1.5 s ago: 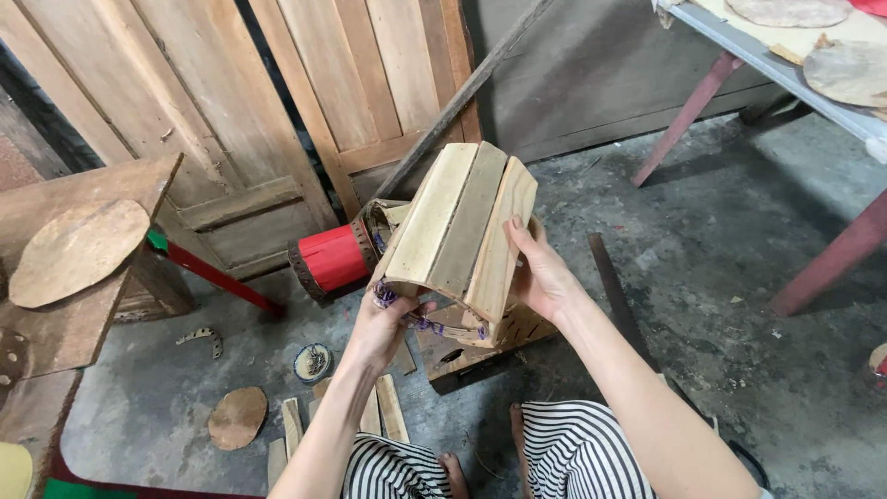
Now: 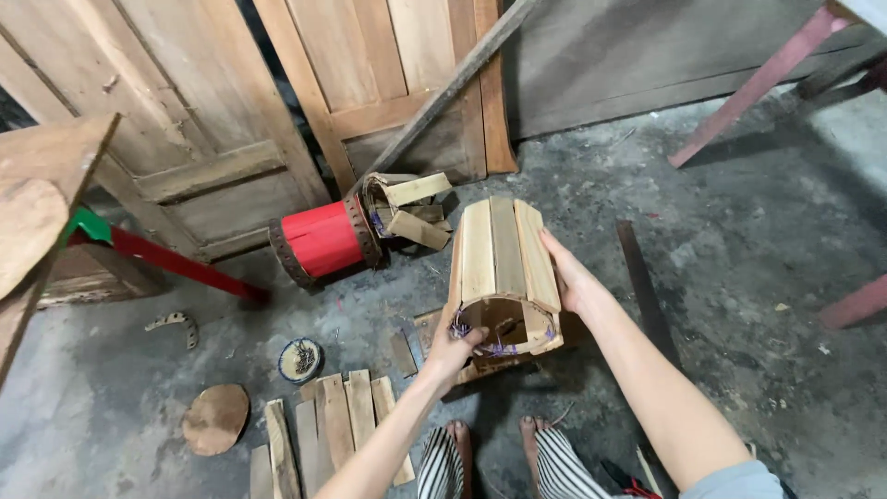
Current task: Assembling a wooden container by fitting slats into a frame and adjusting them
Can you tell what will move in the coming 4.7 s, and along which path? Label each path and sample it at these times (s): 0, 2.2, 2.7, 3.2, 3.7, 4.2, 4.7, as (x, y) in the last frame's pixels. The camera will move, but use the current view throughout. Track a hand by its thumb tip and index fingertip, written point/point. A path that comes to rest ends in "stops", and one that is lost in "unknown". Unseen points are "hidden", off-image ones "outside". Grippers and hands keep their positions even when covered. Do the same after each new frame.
slatted wooden cylinder frame: (502, 274) (493, 304) (493, 304) (493, 304) (493, 304) (503, 296) (499, 296)
pale wooden slat: (389, 420) (389, 420) (387, 412) (381, 422) (529, 299) (617, 343) (553, 300)
left hand: (488, 334)/(468, 299) (384, 454)/(370, 443) (406, 450)/(385, 436) (372, 466)/(389, 446) (511, 381)/(495, 321) (503, 329)/(462, 275) (510, 301)/(455, 279)

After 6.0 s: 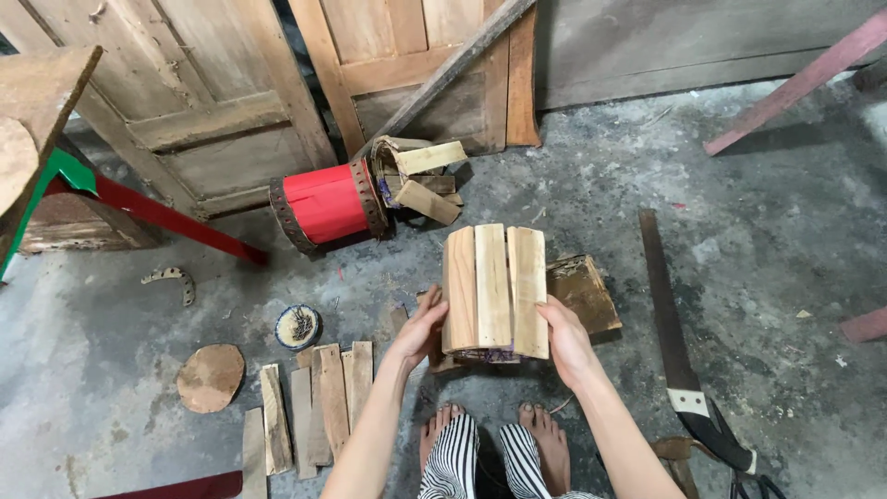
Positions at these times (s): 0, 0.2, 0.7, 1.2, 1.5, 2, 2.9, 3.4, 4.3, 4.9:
slatted wooden cylinder frame: (485, 291) (468, 289) (462, 292) (433, 292) (425, 293) stops
pale wooden slat: (528, 291) (504, 297) (530, 288) (469, 291) (453, 292) (447, 292) stops
left hand: (450, 298)/(436, 287) (448, 290)/(429, 278) (435, 297)/(417, 284) (396, 304)/(399, 290) (390, 305)/(398, 293) (390, 305)/(397, 293) (449, 333)/(402, 273) (447, 340)/(398, 277) (438, 342)/(395, 279) (436, 335)/(387, 284)
right hand: (536, 307)/(528, 293) (513, 310)/(501, 295) (532, 307)/(529, 288) (474, 309)/(482, 285) (459, 312)/(467, 287) (455, 313)/(463, 288) (454, 311)/(463, 288) (462, 282)/(464, 262) (446, 237)/(443, 239) (446, 237)/(443, 240)

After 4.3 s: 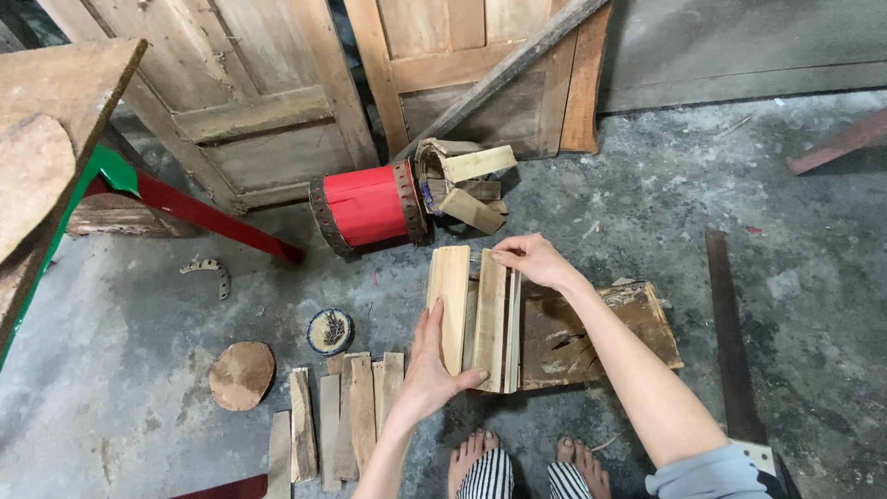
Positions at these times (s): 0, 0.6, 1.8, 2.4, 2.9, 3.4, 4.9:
slatted wooden cylinder frame: (468, 316) (467, 316) (477, 275) (517, 280) (543, 302) (570, 309) (556, 326)
pale wooden slat: (489, 319) (491, 319) (507, 304) (523, 324) (551, 360) hidden hidden
left hand: (482, 375)/(438, 300) (482, 371)/(429, 306) (464, 359)/(452, 356) (452, 343)/(459, 340) (472, 362)/(483, 351) (494, 334)/(500, 328) (489, 375)/(497, 345)
right hand: (494, 255)/(490, 255) (494, 255)/(489, 257) (554, 251)/(545, 252) (598, 311)/(592, 305) (606, 342)/(606, 318) (611, 346)/(628, 329) (610, 388)/(620, 343)

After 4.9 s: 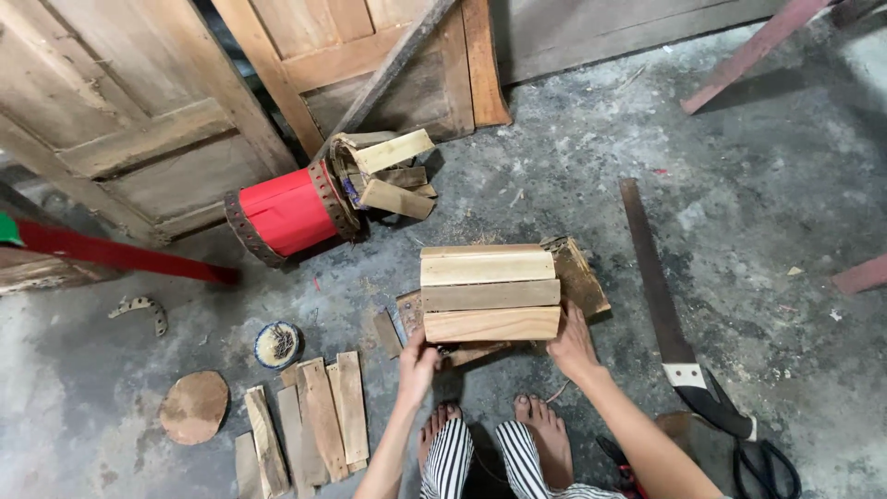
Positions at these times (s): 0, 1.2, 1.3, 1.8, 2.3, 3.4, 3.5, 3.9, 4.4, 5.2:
left hand: (434, 353)/(438, 323) (448, 350)/(429, 321) (447, 352)/(428, 323) (446, 358)/(428, 324) (447, 362)/(426, 325) (448, 365)/(426, 326) (448, 365)/(425, 326) (446, 359)/(422, 324) (433, 357)/(420, 322) (427, 308)/(424, 295)
right hand: (550, 341)/(552, 298) (531, 341)/(539, 332) (528, 340)/(538, 332) (531, 340)/(542, 331) (535, 342)/(540, 333) (535, 342)/(541, 330) (538, 342)/(542, 332) (527, 341)/(531, 334) (524, 337)/(535, 327) (517, 346)/(535, 330)

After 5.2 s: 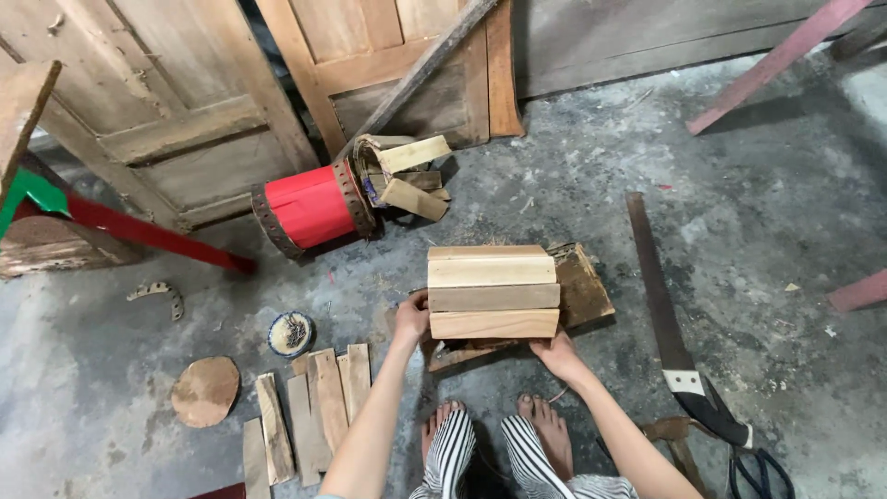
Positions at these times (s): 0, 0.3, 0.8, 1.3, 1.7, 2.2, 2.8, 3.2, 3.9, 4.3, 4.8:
slatted wooden cylinder frame: (493, 294) (496, 294) (517, 301) (522, 298) (519, 291) stops
right hand: (523, 342)/(540, 329) (551, 341)/(551, 322) (594, 301)/(585, 302) (595, 294)/(583, 297) (593, 291)/(581, 294) (619, 314)/(605, 315) (617, 317)/(603, 317) (585, 294)/(573, 294) (565, 321)/(564, 311) (566, 328)/(558, 318) (567, 328)/(560, 311)

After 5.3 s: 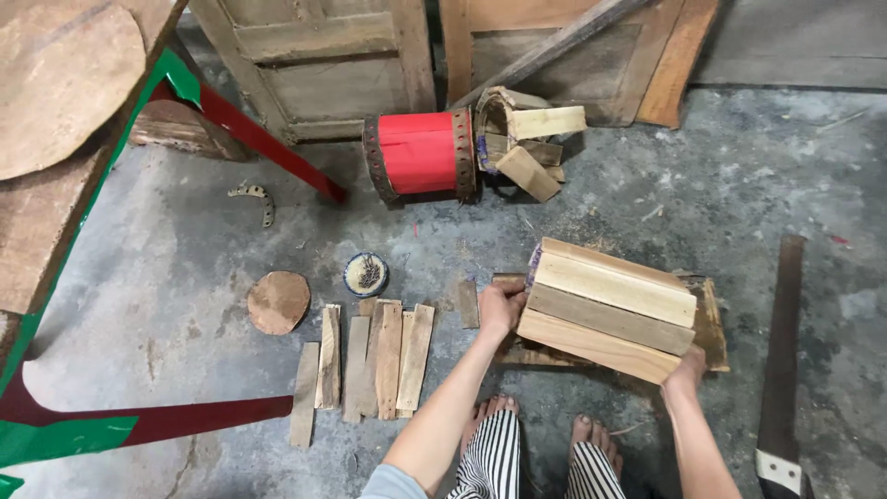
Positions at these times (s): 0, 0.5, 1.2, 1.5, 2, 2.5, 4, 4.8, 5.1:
slatted wooden cylinder frame: (607, 310) (598, 310) (593, 307) (590, 307) (590, 305) (593, 305) (572, 300) (575, 294) (581, 295)
left hand: (528, 294)/(525, 283) (523, 297)/(519, 288) (522, 295)/(521, 290) (520, 294)/(520, 288) (520, 293)/(519, 289) (521, 292)/(520, 286) (531, 249)/(532, 255) (537, 242)/(540, 242) (537, 220)/(531, 218)
right hand: (677, 334)/(666, 330) (665, 334)/(656, 332) (664, 333)/(655, 334) (664, 330)/(655, 333) (663, 326)/(654, 332) (664, 323)/(657, 331) (651, 378)/(625, 371) (623, 380)/(626, 371) (619, 370)/(643, 352)

